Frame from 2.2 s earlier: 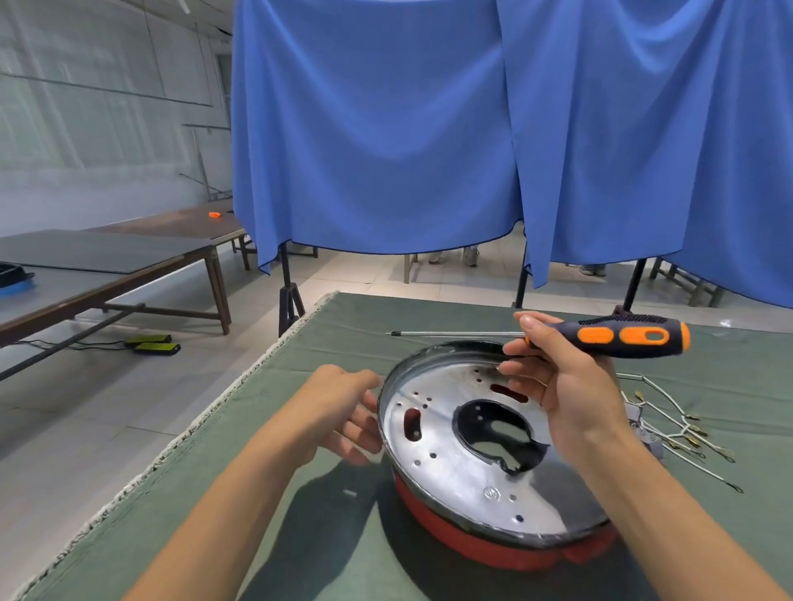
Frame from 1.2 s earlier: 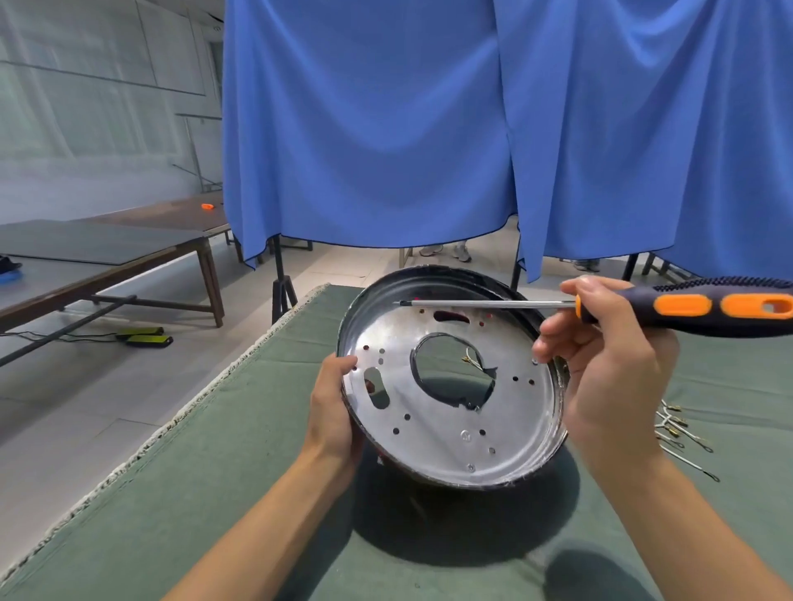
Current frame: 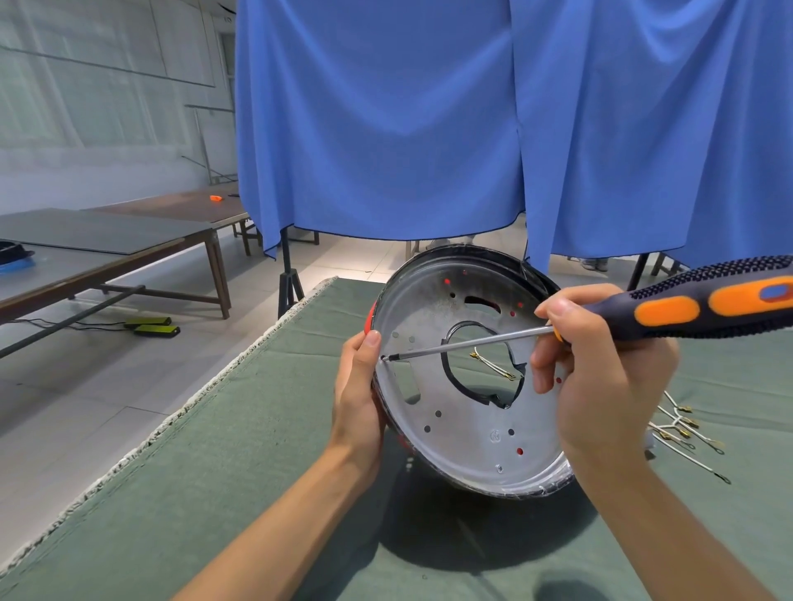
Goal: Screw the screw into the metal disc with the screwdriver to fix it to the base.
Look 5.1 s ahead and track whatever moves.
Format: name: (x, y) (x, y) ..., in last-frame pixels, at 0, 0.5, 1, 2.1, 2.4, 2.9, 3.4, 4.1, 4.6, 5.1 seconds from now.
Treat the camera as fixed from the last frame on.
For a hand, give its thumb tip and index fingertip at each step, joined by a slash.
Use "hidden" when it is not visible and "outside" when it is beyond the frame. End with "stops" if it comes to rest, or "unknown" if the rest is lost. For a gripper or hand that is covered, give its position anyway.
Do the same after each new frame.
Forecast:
black and orange screwdriver: (605, 320) (594, 297) (475, 236) (423, 256) (444, 264) (422, 265) (427, 269) (418, 272) (428, 279) (411, 284)
metal disc on red base: (480, 373) (478, 371) (492, 405) (495, 426) stops
left hand: (376, 324)/(397, 331) (383, 325)/(397, 329) (402, 356)/(414, 384) (414, 358)/(425, 377) (434, 364)/(429, 373) (413, 364)/(431, 371) (417, 364)/(432, 378) (418, 368)/(429, 374) (419, 365)/(431, 357) (422, 368)/(429, 360)
right hand: (561, 303)/(540, 312) (521, 282)/(507, 308) (444, 245)/(472, 270) (390, 236)/(400, 249) (407, 224)/(428, 226) (411, 218)/(405, 218) (384, 215)/(398, 211) (401, 224)/(403, 217) (395, 224)/(404, 229) (362, 256)/(405, 229)

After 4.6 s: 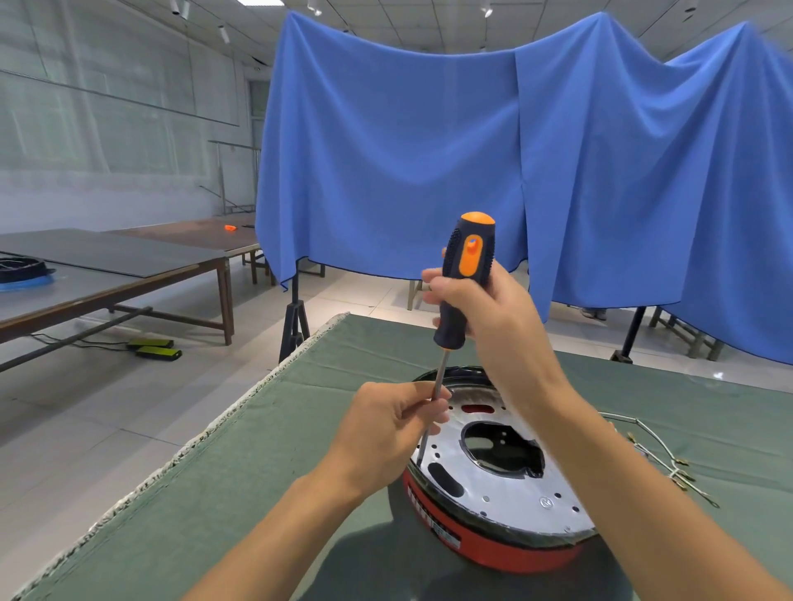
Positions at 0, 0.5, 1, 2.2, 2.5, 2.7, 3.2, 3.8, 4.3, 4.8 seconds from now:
black and orange screwdriver: (452, 328) (437, 331) (452, 326) (441, 322) (438, 323) (441, 322) (442, 323) (477, 307) (460, 315) (454, 315)
left hand: (435, 403)/(445, 397) (439, 406)/(444, 399) (440, 403)/(452, 395) (438, 400)/(446, 415) (437, 401)/(446, 413) (439, 399)/(444, 420) (438, 401)/(445, 429) (422, 410)/(451, 401) (434, 451)/(447, 464) (436, 439)/(436, 462)
right hand: (429, 282)/(433, 284) (397, 305)/(433, 284) (407, 276)/(464, 280) (430, 291)/(435, 272) (408, 281)/(448, 269) (421, 292)/(433, 283) (429, 317)/(429, 288) (464, 277)/(488, 270) (443, 289)/(461, 291) (440, 280)/(457, 286)

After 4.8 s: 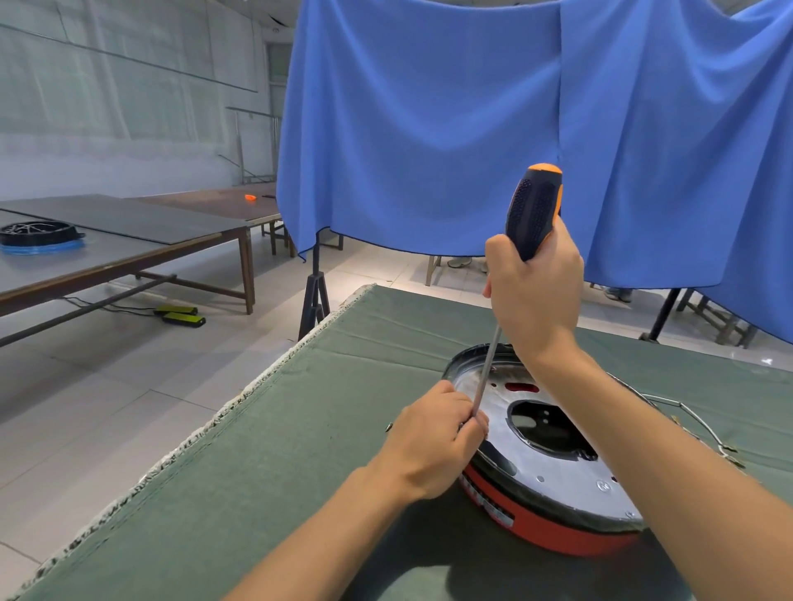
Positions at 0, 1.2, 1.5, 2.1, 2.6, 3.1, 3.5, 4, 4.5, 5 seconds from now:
black and orange screwdriver: (512, 283) (591, 352) (594, 355) (588, 359) (581, 356) (582, 355) (586, 353) (590, 357) (607, 353) (604, 355)
small metal screw: (389, 427) (389, 427) (388, 415) (386, 390) (384, 367) (398, 362) (398, 359) (406, 354) (414, 349) (420, 351)
left hand: (481, 411)/(476, 435) (379, 400)/(374, 416) (412, 401)/(408, 404) (371, 386)/(384, 398) (390, 368)/(392, 368) (408, 363)/(410, 362) (409, 362)/(410, 359) (419, 367)/(428, 363) (411, 345)/(423, 345) (403, 359)/(414, 354)
right hand: (497, 244)/(517, 251) (589, 324)/(589, 335) (605, 327)/(609, 337) (604, 331)/(606, 344) (597, 328)/(596, 339) (603, 327)/(595, 344) (608, 323)/(600, 338) (603, 324)/(595, 340) (638, 324)/(639, 345) (632, 325)/(631, 342)

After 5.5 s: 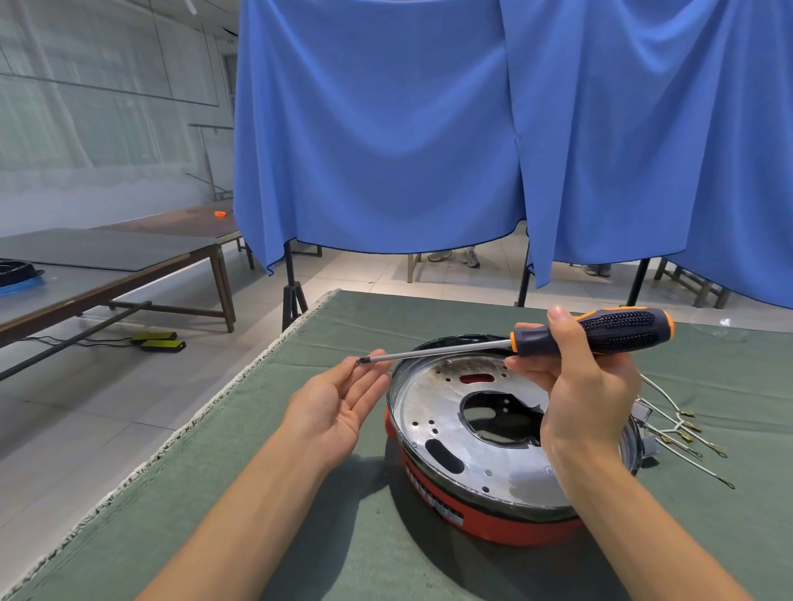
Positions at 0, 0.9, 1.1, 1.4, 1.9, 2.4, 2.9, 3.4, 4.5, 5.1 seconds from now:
black and orange screwdriver: (528, 342) (516, 338) (530, 332) (516, 333) (521, 328) (547, 324) (558, 319) (590, 287) (580, 309) (585, 311)
metal disc on red base: (509, 435) (509, 435) (509, 435) (509, 435) (509, 435) (512, 446) (513, 483) (512, 430) (463, 374) (462, 375)
small metal screw: (357, 361) (347, 359) (357, 355) (343, 355) (366, 340) (386, 327) (390, 332) (372, 282) (385, 328) (377, 345)
left hand: (359, 359)/(380, 359) (346, 354)/(366, 358) (357, 346)/(377, 350) (342, 345)/(361, 347) (361, 335)/(381, 353) (391, 402)/(406, 394) (402, 397)/(404, 417) (393, 352)/(427, 363) (367, 362)/(372, 343) (374, 384)/(377, 326)
right hand: (552, 306)/(549, 319) (533, 308)/(532, 326) (554, 299)/(557, 318) (529, 300)/(531, 317) (518, 307)/(514, 314) (539, 303)/(540, 309) (554, 294)/(552, 302) (586, 264)/(590, 273) (546, 289)/(545, 297) (549, 289)/(547, 298)

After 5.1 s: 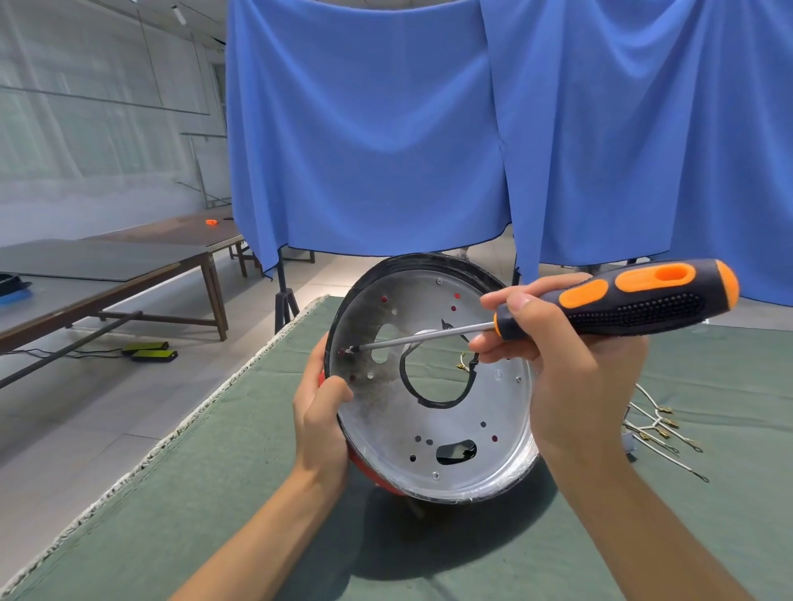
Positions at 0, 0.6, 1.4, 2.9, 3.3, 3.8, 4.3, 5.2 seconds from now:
black and orange screwdriver: (545, 313) (540, 314) (399, 253) (351, 295) (366, 291) (356, 293) (365, 299) (340, 304)
metal disc on red base: (437, 378) (439, 375) (459, 424) (457, 460) (457, 460) (457, 460) (460, 457) (464, 455)
left hand: (354, 389)/(358, 332) (355, 389)/(353, 329) (377, 402)/(380, 406) (370, 397)/(375, 395) (371, 399)/(380, 399) (370, 400)/(376, 400) (365, 413)/(377, 403) (336, 418)/(370, 394)
right hand: (512, 293)/(509, 302) (502, 295)/(497, 307) (383, 261)/(377, 248) (297, 265)/(347, 270) (305, 238)/(364, 226) (321, 210)/(336, 181) (322, 211)/(376, 214) (322, 190)/(335, 195)

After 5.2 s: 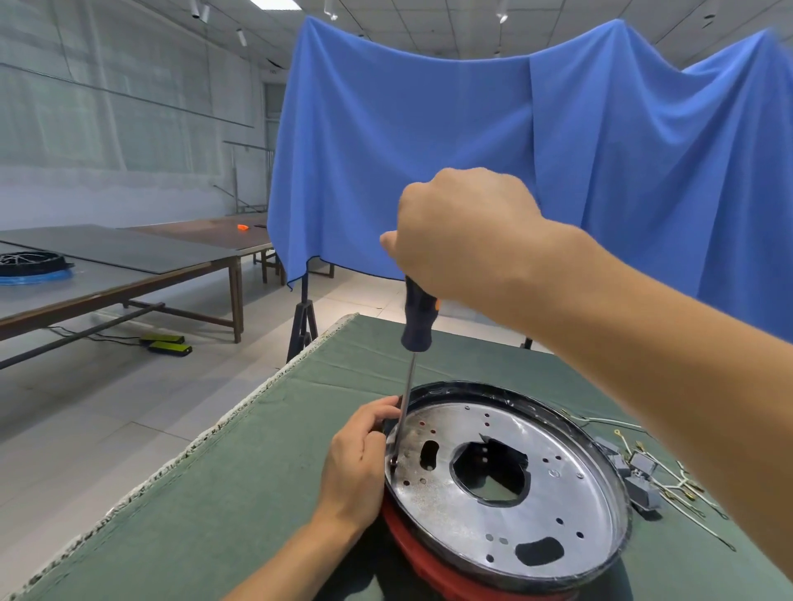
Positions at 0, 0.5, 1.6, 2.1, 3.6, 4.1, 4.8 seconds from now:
black and orange screwdriver: (418, 330) (421, 336) (438, 334) (428, 334) (425, 334) (468, 323) (531, 389)
metal disc on red base: (501, 486) (499, 486) (502, 492) (499, 493) (500, 493) (516, 497) (525, 508)
left hand: (378, 433)/(412, 415) (378, 431)/(408, 421) (377, 434)/(406, 427) (377, 434)/(404, 426) (378, 434)/(406, 428) (395, 439)/(420, 429) (539, 593)/(509, 525)
right hand: (414, 229)/(432, 237) (403, 253)/(429, 269) (417, 253)/(459, 262) (418, 284)/(434, 276) (413, 284)/(430, 268) (468, 240)/(493, 242) (567, 367)/(599, 364)

